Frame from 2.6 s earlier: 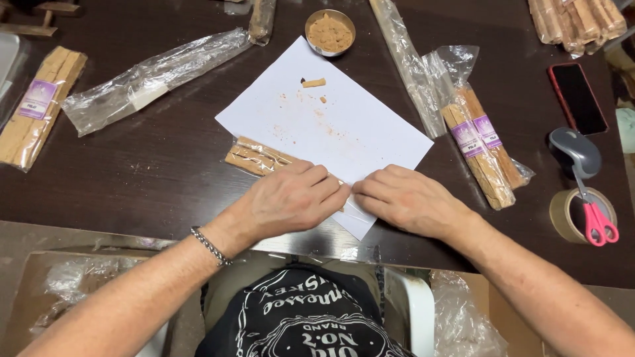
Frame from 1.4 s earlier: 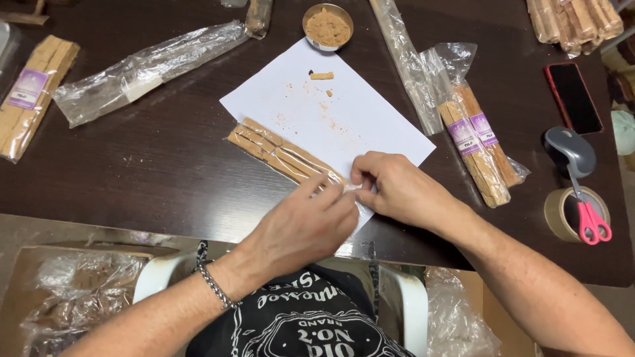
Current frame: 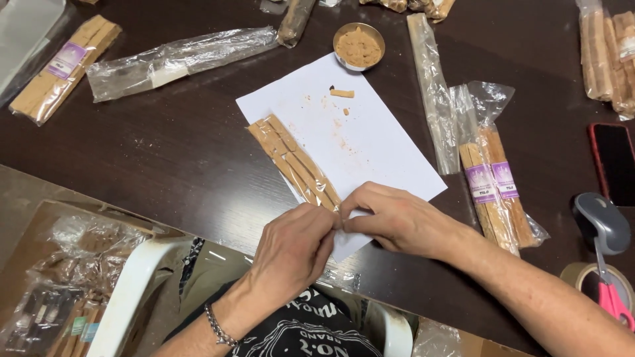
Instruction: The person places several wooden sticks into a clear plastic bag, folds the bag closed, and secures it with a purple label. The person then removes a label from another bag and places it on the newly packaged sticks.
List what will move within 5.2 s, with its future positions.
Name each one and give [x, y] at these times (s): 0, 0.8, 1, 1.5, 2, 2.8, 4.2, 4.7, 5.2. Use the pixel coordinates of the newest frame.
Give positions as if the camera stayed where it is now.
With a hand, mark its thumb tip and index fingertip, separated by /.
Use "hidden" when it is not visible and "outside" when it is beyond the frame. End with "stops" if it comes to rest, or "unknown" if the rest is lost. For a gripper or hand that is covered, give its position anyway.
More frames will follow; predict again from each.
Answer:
left hand: [327, 227]/[332, 237] [327, 209]/[326, 176] [320, 206]/[328, 183] [317, 198]/[316, 184] [321, 199]/[328, 206] [315, 188]/[315, 201] [328, 190]/[325, 194] [318, 201]/[322, 199] [331, 220]/[328, 180]
right hand: [366, 214]/[346, 229] [331, 194]/[337, 205] [331, 195]/[332, 204] [327, 189]/[325, 196] [328, 189]/[325, 175] [324, 268]/[316, 213] [353, 219]/[353, 221] [340, 208]/[339, 217] [328, 196]/[328, 201]

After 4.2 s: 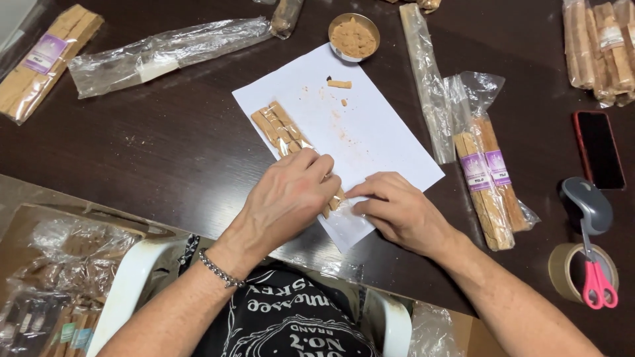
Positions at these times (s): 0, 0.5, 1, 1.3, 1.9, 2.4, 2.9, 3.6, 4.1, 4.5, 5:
unlabeled clear bag of wooden sticks: [299, 158] [297, 159] [297, 156] [297, 153] [298, 153] [296, 153] [299, 151] [291, 149] [286, 145] stops
left hand: [329, 183]/[325, 187] [318, 195]/[322, 193] [334, 213]/[329, 173] [331, 210]/[320, 164] [316, 187]/[316, 161] [330, 218]/[318, 182] [310, 199]/[313, 166] [303, 182]/[306, 194] [290, 182]/[281, 189] [293, 179]/[301, 190] [281, 180]/[313, 162]
right hand: [355, 211]/[354, 213] [343, 200]/[342, 210] [329, 189]/[330, 194] [329, 191]/[325, 196] [330, 181]/[326, 186] [323, 179]/[324, 184] [324, 177]/[324, 184] [314, 176]/[311, 174] [311, 262]/[309, 214] [307, 255]/[308, 207] [306, 250]/[306, 204]

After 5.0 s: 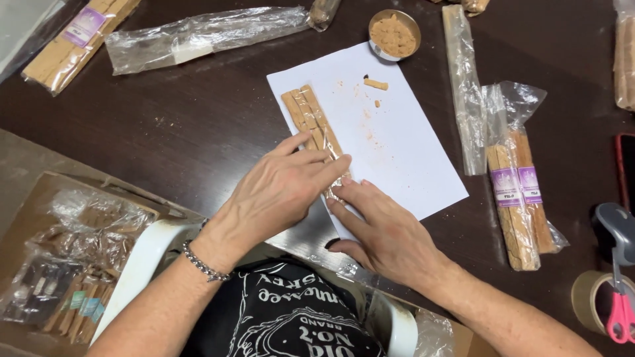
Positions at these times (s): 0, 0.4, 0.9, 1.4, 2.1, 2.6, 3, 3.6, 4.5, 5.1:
unlabeled clear bag of wooden sticks: [317, 143] [296, 156] [283, 172] [289, 174] [321, 153] [337, 139] [335, 133] [338, 137] [325, 142] [331, 154]
left hand: [308, 176]/[344, 161] [70, 167]/[51, 151] [174, 209]/[194, 217] [163, 222]/[168, 220] [301, 259]/[278, 267] [346, 178]/[321, 172] [345, 173]/[320, 167] [302, 124]/[299, 128] [290, 207]/[344, 185] [303, 184]/[345, 160]
right hand: [328, 250]/[331, 203] [329, 248]/[329, 203] [332, 247]/[327, 203] [332, 247]/[329, 203] [327, 252]/[329, 207] [327, 255]/[329, 206] [327, 256]/[329, 206] [327, 253]/[328, 207] [338, 250]/[338, 185] [333, 260]/[334, 193]

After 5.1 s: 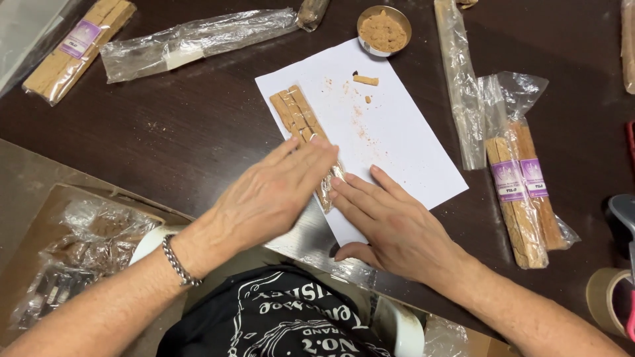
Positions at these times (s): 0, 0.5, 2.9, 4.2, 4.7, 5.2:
unlabeled clear bag of wooden sticks: [310, 147] [312, 150] [191, 112] stops
empty clear bag with purple label: [198, 46] [198, 46] [196, 22] [439, 27] [439, 29] [431, 17]
left hand: [298, 184]/[339, 158] [308, 161]/[348, 137] [172, 37]/[171, 43] [317, 129]/[325, 107] [255, 134]/[264, 112] [387, 97]/[386, 100]
right hand: [331, 260]/[329, 192] [342, 243]/[340, 180] [219, 207]/[227, 284] [394, 113]/[403, 107] [393, 107]/[407, 96] [402, 106]/[420, 85]

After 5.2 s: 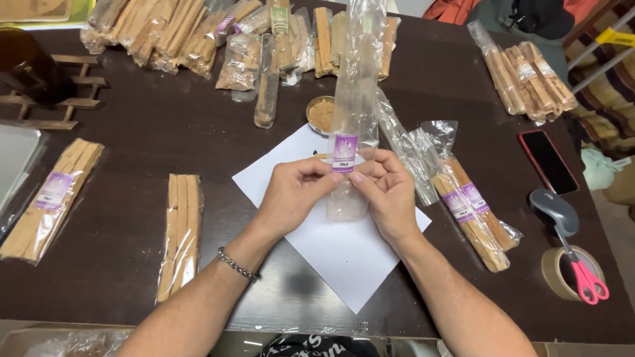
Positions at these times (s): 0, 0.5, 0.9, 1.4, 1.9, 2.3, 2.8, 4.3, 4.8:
empty clear bag with purple label: [356, 107] [346, 126] [329, 157] [325, 161] [324, 158] [333, 153] [328, 159] [342, 158] [346, 171]
left hand: [343, 176]/[342, 176] [341, 189]/[345, 184] [343, 196]/[346, 191] [340, 198]/[346, 189] [338, 190]/[345, 183] [335, 189]/[342, 182] [338, 192]/[344, 187] [334, 183]/[334, 162] [331, 183]/[336, 160]
right hand: [355, 175]/[363, 154] [340, 188]/[343, 173] [344, 182]/[344, 171] [347, 178]/[347, 169] [346, 178]/[347, 166] [341, 181]/[350, 165] [344, 181]/[346, 170] [332, 187]/[332, 186] [340, 192]/[337, 204]

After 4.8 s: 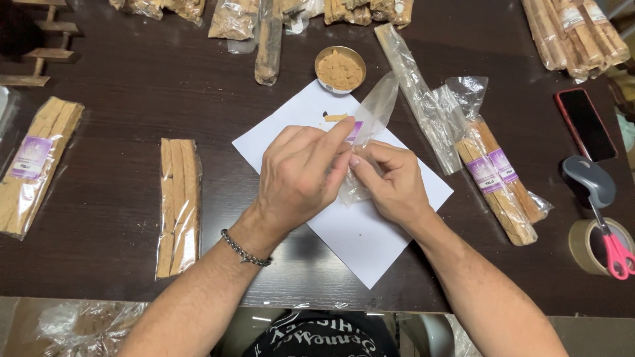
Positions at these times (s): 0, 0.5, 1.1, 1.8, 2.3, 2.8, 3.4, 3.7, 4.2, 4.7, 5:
left hand: [347, 148]/[355, 120] [344, 149]/[350, 121] [339, 153]/[339, 123] [349, 138]/[322, 109] [351, 150]/[350, 154] [361, 163]/[367, 161] [357, 165]/[365, 157] [356, 165]/[364, 156] [356, 165]/[362, 158] [351, 163]/[359, 157] [354, 160]/[361, 155]
right hand: [354, 158]/[350, 172] [351, 157]/[345, 170] [352, 157]/[346, 168] [363, 143]/[357, 148] [377, 138]/[400, 113] [361, 148]/[367, 128] [362, 148]/[364, 129] [365, 145]/[367, 126] [363, 145]/[368, 120] [363, 147]/[369, 129] [363, 146]/[371, 132]

